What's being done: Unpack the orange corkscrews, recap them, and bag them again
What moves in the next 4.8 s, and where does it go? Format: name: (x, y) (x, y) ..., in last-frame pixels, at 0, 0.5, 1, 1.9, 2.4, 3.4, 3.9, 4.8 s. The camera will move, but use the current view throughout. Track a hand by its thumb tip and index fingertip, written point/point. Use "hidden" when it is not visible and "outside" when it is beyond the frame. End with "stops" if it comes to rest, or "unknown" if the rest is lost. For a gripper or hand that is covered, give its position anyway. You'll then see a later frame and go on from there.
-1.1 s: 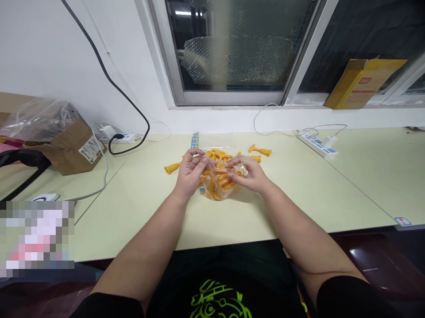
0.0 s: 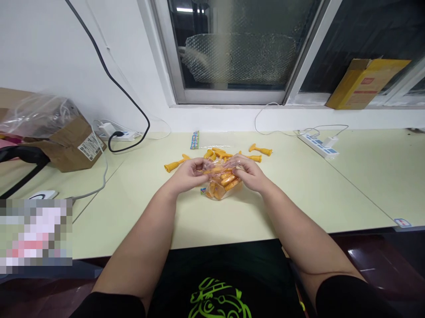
clear bag packed with orange corkscrews: (220, 180) (221, 177) (222, 176) (221, 181) (220, 182) (228, 186) (250, 180) (307, 159)
left hand: (212, 177)/(215, 169) (215, 167)/(213, 164) (216, 166)/(212, 165) (207, 159)/(203, 161) (203, 157)/(201, 160) (225, 173)/(227, 165) (219, 169)/(220, 166) (207, 167)/(206, 163)
right hand: (233, 170)/(224, 170) (238, 167)/(229, 165) (236, 165)/(233, 164) (239, 162)/(234, 165) (233, 171)/(229, 165) (239, 156)/(239, 160) (261, 148)/(263, 153) (321, 152)/(327, 145)

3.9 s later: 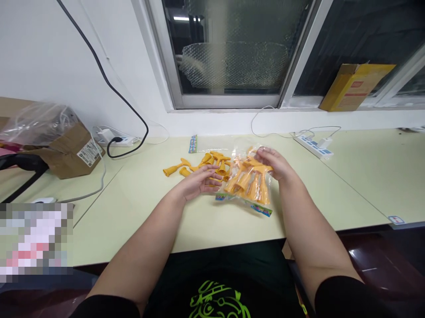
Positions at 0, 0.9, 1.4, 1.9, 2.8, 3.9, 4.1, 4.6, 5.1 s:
clear bag packed with orange corkscrews: (247, 182) (302, 161) stops
clear plastic bag with colorful header: (211, 144) (211, 144) (211, 144) (211, 144) (200, 142) (213, 166) (214, 168) (223, 166) (221, 167)
left hand: (217, 172)/(218, 169) (206, 170)/(204, 166) (197, 170)/(199, 168) (195, 157)/(198, 152) (180, 135)/(176, 130) (194, 166)/(188, 158) (196, 167)/(191, 160) (199, 165)/(190, 166) (204, 171)/(200, 158)
right hand: (258, 151)/(260, 155) (316, 153)/(321, 146) (246, 165)/(244, 163) (253, 166)/(252, 161) (251, 164)/(253, 161) (235, 181)/(238, 168) (235, 182)/(236, 165) (249, 159)/(260, 156) (242, 163)/(246, 166)

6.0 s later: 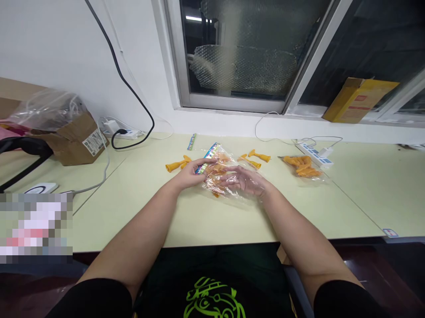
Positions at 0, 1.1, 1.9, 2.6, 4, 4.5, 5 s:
clear plastic bag with colorful header: (226, 177) (226, 175) (206, 158) (206, 160) (199, 154) (205, 159) (213, 162)
orange corkscrew: (260, 156) (260, 156) (258, 155) (253, 164) (242, 161) (233, 166) (220, 170)
right hand: (237, 169)/(225, 170) (226, 173)/(217, 171) (252, 163)/(256, 160) (255, 172)/(255, 165) (246, 168)/(243, 164) (236, 173)/(232, 165) (231, 180)/(221, 165)

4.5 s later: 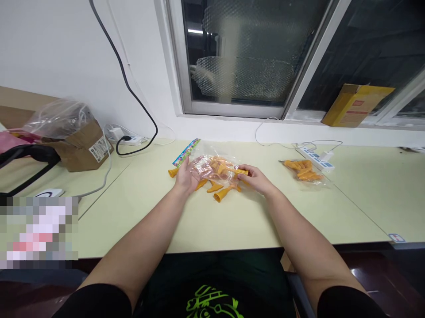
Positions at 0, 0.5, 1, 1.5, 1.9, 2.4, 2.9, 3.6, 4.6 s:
clear plastic bag with colorful header: (207, 164) (215, 167) (215, 167) (216, 169) (209, 166) (206, 164) (204, 161) (213, 167) (205, 159)
orange corkscrew: (234, 170) (222, 175) (226, 164) (216, 169) (207, 167) (203, 166) (201, 166) (209, 170) (196, 163)
orange corkscrew: (251, 166) (251, 166) (251, 166) (251, 166) (251, 166) (247, 177) (253, 164) (223, 164) (199, 156)
left hand: (189, 156)/(201, 156) (198, 159)/(208, 156) (200, 159)/(206, 156) (205, 161)/(215, 160) (197, 158)/(206, 156) (191, 157)/(200, 155) (187, 157)/(196, 154) (198, 159)/(207, 156) (184, 156)/(200, 154)
right hand: (238, 178)/(234, 169) (233, 185)/(222, 170) (234, 175)/(233, 167) (226, 176)/(233, 175) (241, 170)/(239, 169) (251, 182)/(255, 181) (261, 165)/(259, 162) (233, 175)/(229, 165) (237, 180)/(234, 180)

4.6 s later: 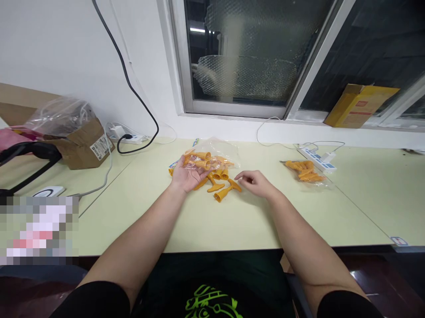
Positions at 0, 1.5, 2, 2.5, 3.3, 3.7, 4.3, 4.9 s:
clear plastic bag with colorful header: (207, 158) (212, 165) (220, 174) (219, 173) (208, 158) (204, 155) (208, 164) (205, 163)
orange corkscrew: (197, 163) (207, 170) (214, 176) (214, 176) hidden hidden hidden hidden
orange corkscrew: (200, 155) (212, 162) (219, 170) (220, 168) hidden hidden hidden hidden
orange corkscrew: (226, 191) (233, 167) (230, 170) (229, 166) hidden hidden hidden hidden
orange corkscrew: (214, 184) (214, 184) (214, 184) (214, 184) (214, 184) (214, 184) (222, 184) (260, 162)
left hand: (185, 155)/(201, 153) (195, 156)/(214, 158) (205, 161)/(222, 166) (205, 162)/(221, 166) (190, 156)/(209, 156) (182, 155)/(200, 151) (193, 156)/(208, 154) (189, 156)/(201, 153)
right hand: (238, 180)/(235, 180) (236, 174)/(234, 167) (232, 180)/(228, 166) (232, 177)/(235, 168) (253, 164)/(253, 163) (218, 202)/(213, 195) (233, 193)/(229, 187) (258, 160)/(258, 161)

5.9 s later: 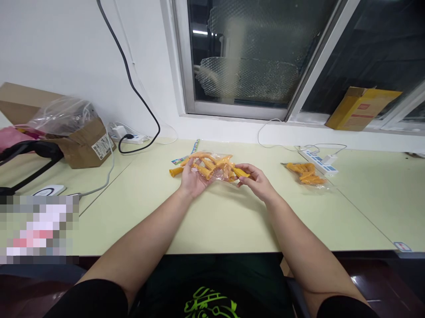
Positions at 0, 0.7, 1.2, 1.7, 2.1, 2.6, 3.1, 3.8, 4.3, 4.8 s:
clear plastic bag with colorful header: (209, 166) (215, 172) (217, 172) (206, 165) (206, 162) (205, 163) (206, 164) (212, 169) (213, 168) (205, 159)
orange corkscrew: (236, 171) (225, 165) hidden hidden hidden hidden hidden hidden hidden hidden
orange corkscrew: hidden hidden hidden (231, 173) (232, 175) (260, 159) (238, 165) (222, 167) (220, 162) hidden
left hand: (195, 158)/(206, 155) (207, 163)/(218, 161) (218, 169)/(224, 165) (197, 159)/(209, 157) (190, 157)/(207, 155) (188, 158)/(204, 154) (191, 157)/(203, 153) (201, 160)/(215, 157) (200, 160)/(214, 157) (186, 158)/(201, 153)
right hand: (238, 178)/(235, 168) (228, 181)/(225, 172) (227, 179)/(228, 174) (251, 166)/(248, 163) (233, 184)/(232, 178) (267, 158)/(270, 159) (248, 168)/(250, 164) (230, 176)/(226, 168) (232, 174)/(231, 165) (230, 179)/(226, 168)

